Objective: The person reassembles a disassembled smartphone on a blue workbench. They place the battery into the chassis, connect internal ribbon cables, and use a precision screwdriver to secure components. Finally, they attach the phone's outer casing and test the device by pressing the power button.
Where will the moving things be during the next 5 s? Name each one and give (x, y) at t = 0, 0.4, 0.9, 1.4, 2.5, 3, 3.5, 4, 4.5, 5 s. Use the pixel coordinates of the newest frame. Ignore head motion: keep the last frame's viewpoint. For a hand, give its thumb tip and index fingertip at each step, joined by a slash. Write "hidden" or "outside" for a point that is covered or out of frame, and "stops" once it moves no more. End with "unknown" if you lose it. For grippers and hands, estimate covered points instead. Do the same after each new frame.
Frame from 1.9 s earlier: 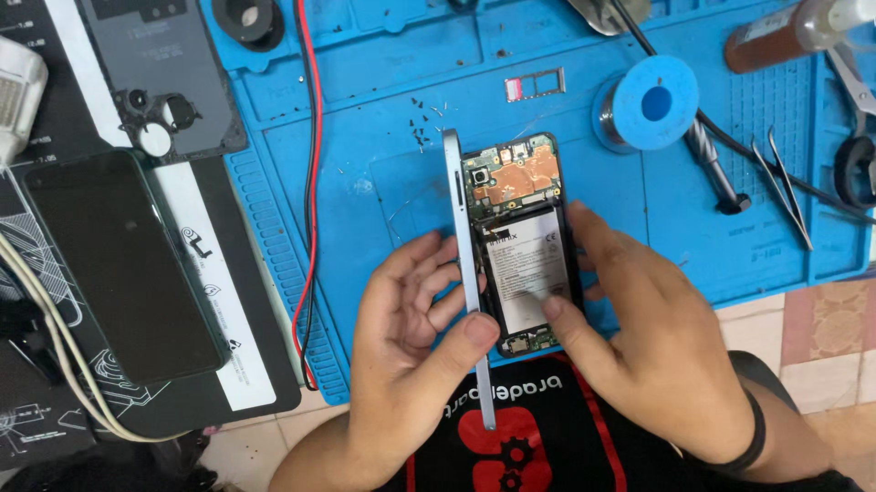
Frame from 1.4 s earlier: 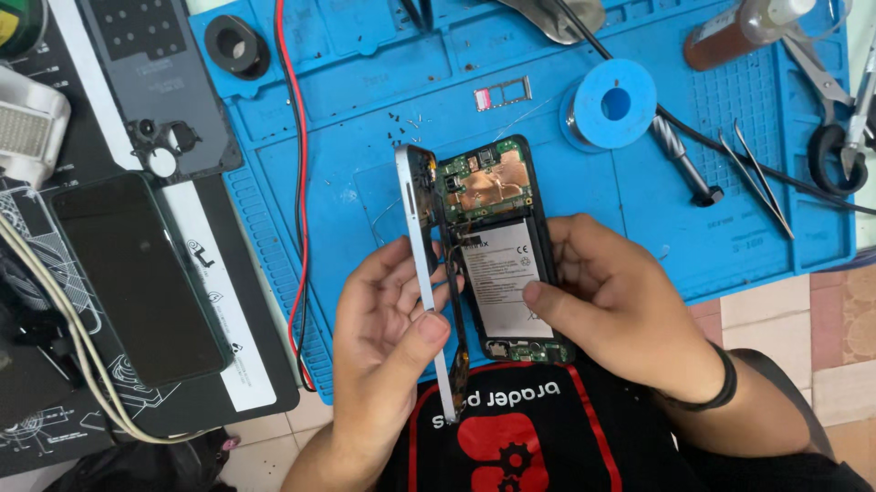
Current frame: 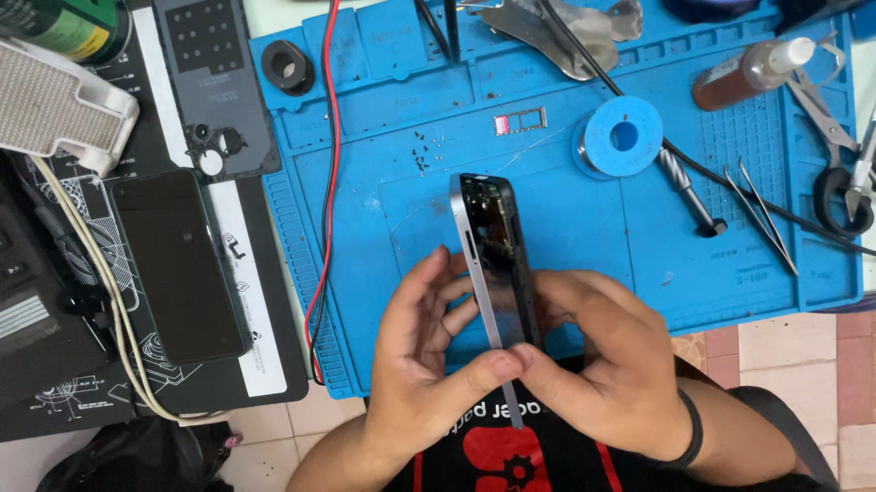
smartphone body with screen and battery: (506, 271) (494, 274) (477, 246) (499, 292) (494, 333) (504, 344) (517, 317) (531, 309) (565, 377) (545, 394)
silver phone casing frame: (486, 294) (489, 288) (442, 263) (466, 266) (492, 322) (504, 341) (522, 327) (536, 321) (569, 379) (545, 394)
left hand: (508, 368)/(442, 253) (512, 359)/(481, 282) (484, 318)/(443, 235) (462, 347)/(454, 273) (473, 366)/(464, 312) (471, 366)/(482, 324) (454, 361)/(514, 321) (478, 345)/(542, 310) (538, 401)/(557, 355) (527, 412)/(539, 384)
right hand: (518, 350)/(539, 286) (504, 386)/(503, 277) (477, 362)/(483, 267) (561, 255)/(576, 206) (523, 361)/(522, 304) (536, 376)/(543, 332) (583, 355)/(579, 321) (585, 341)/(600, 305) (592, 438)/(607, 365) (542, 419)/(610, 411)

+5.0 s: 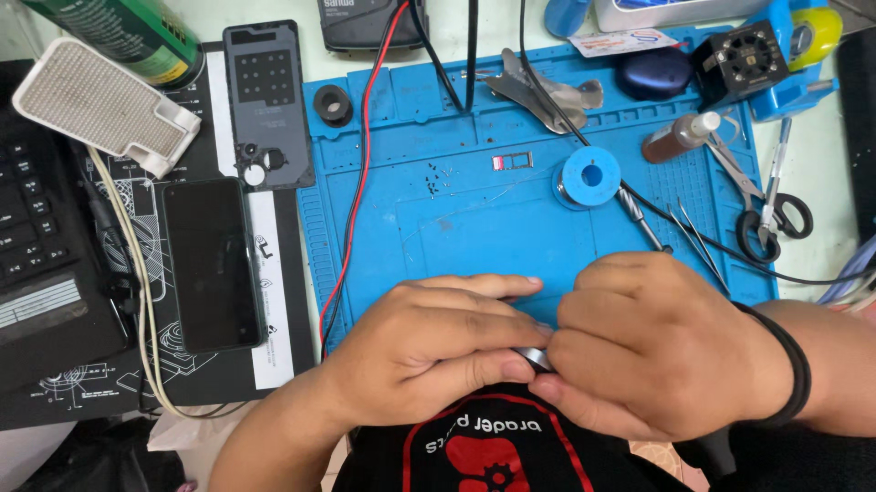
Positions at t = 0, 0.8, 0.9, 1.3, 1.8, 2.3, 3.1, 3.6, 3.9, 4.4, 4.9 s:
smartphone body with screen and battery: (535, 358) (445, 290) (446, 291) (454, 295) (452, 282) (435, 276) (410, 269) (390, 265) (408, 274) (416, 279) (419, 292)
left hand: (521, 371)/(531, 348) (424, 287)/(431, 249) (421, 288)/(434, 244) (432, 285)/(445, 246) (426, 264)/(438, 228) (411, 260)/(429, 240) (439, 278)/(409, 235) (415, 268)/(384, 236) (442, 281)/(401, 246) (453, 289)/(413, 252) (445, 299)/(412, 248)
right hand: (533, 381)/(586, 369) (477, 340)/(521, 302) (469, 330)/(520, 309) (474, 315)/(527, 318) (471, 319)/(525, 327) (463, 340)/(516, 340) (456, 342)/(506, 343) (457, 359)/(507, 349) (469, 334)/(476, 273) (476, 334)/(483, 272) (476, 333)/(490, 281)

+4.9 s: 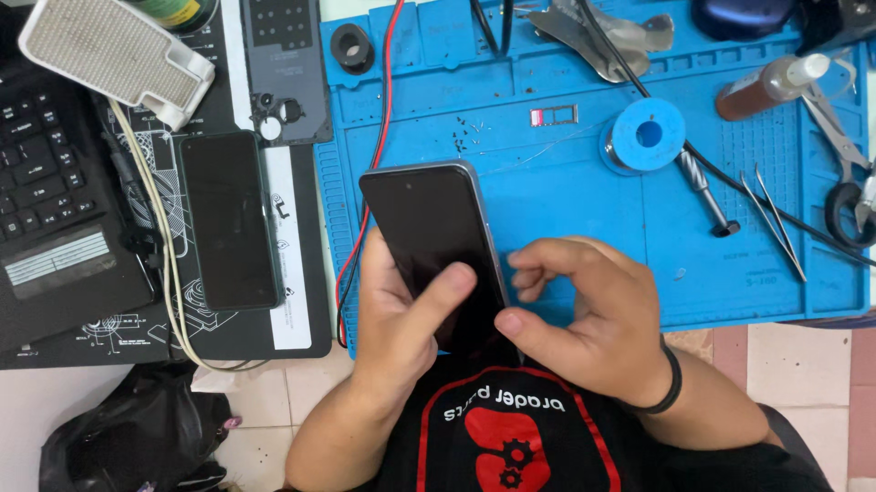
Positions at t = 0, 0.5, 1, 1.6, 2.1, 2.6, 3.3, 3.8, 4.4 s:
smartphone body with screen and battery: (438, 262) (460, 282) (412, 245) (414, 250) (507, 229) (503, 221) (561, 282) (544, 276) (521, 276)
left hand: (466, 271)/(433, 214) (476, 278)/(456, 229) (417, 245)/(396, 202) (390, 254)/(402, 217) (480, 276)/(477, 245) (493, 297)/(485, 253) (528, 315)/(533, 258) (499, 284)/(508, 241) (473, 270)/(478, 240)
right hand: (498, 310)/(517, 254) (478, 311)/(542, 308) (478, 342)/(534, 337) (499, 321)/(523, 294) (635, 246)/(635, 229) (620, 222)/(605, 205) (553, 301)/(584, 259) (566, 289)/(563, 249) (552, 300)/(538, 257)

